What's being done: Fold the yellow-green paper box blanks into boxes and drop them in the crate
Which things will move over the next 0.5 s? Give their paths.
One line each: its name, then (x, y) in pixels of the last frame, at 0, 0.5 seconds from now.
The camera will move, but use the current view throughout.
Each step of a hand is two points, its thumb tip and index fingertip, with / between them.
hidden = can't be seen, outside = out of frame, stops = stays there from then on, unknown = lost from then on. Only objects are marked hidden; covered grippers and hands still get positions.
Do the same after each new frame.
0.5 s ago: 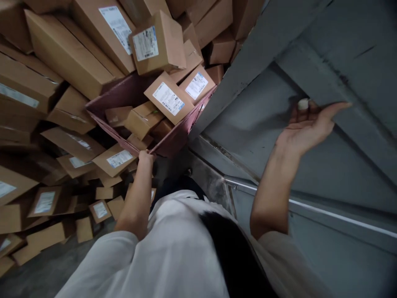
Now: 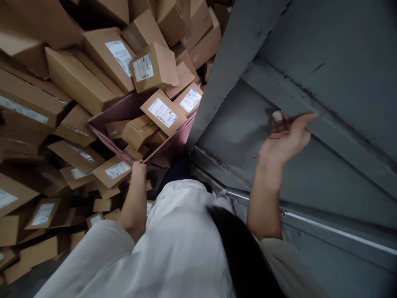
right hand: (310, 113)/(289, 116) (317, 108)/(283, 120)

